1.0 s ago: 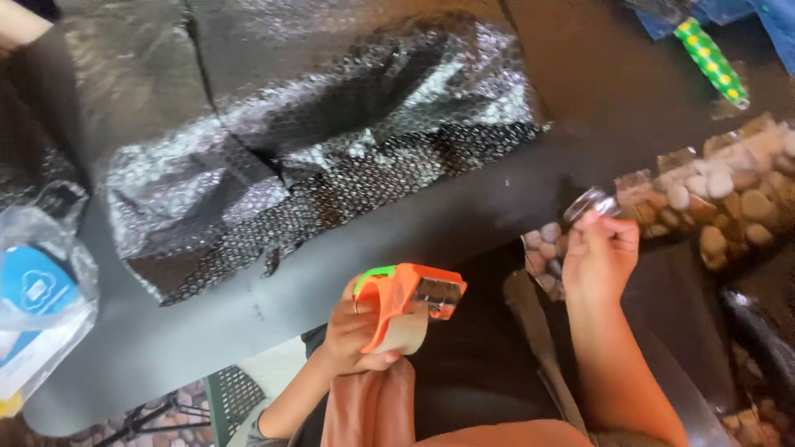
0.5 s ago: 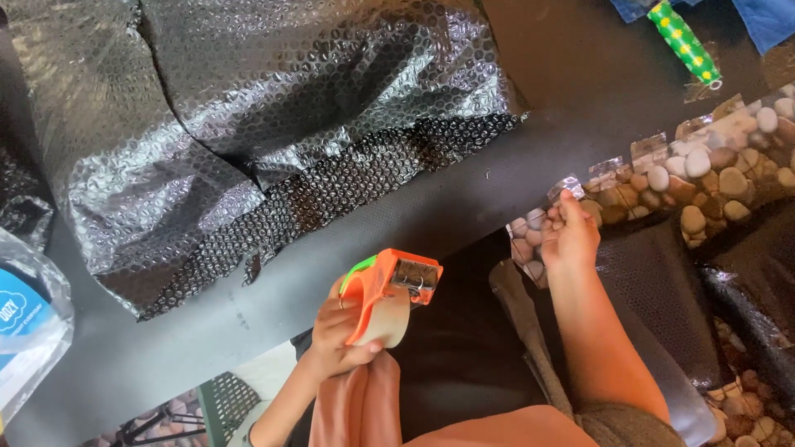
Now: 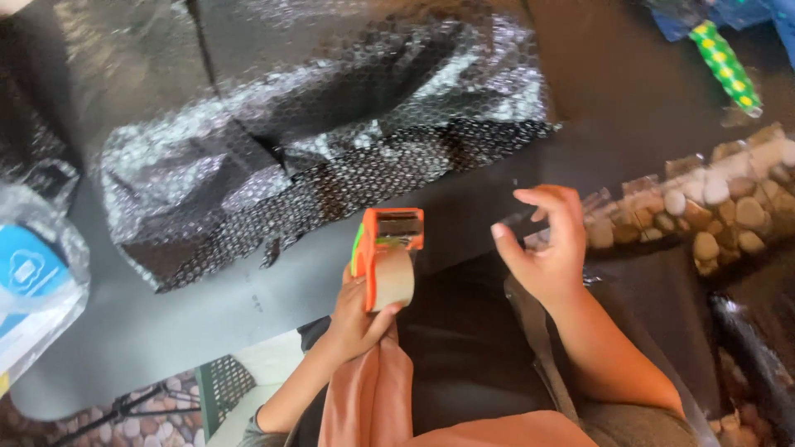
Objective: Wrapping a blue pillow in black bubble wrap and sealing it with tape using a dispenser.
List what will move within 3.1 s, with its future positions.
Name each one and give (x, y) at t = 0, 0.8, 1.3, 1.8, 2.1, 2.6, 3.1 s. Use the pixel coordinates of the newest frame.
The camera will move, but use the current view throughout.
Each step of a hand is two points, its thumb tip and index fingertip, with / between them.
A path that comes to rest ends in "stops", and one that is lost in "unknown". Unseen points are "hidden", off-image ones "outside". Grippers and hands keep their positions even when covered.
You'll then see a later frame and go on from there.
orange tape dispenser with tape roll: (386, 258) (386, 267) (399, 290) (400, 291) (397, 291) (404, 305) (379, 290)
piece of clear tape: hidden hidden (430, 293) (450, 249) (441, 237) (448, 263) (499, 231)
left hand: (390, 307)/(393, 282) (406, 310)/(396, 301) (403, 338)/(392, 325) (399, 343)/(386, 332) (394, 332)/(371, 333) (390, 345)/(374, 342) (375, 337)/(367, 319)
right hand: (495, 226)/(518, 194) (406, 253)/(415, 254) (434, 288)/(442, 280) (456, 232)/(465, 226) (438, 223)/(449, 220) (432, 253)/(450, 249) (509, 238)/(523, 239)

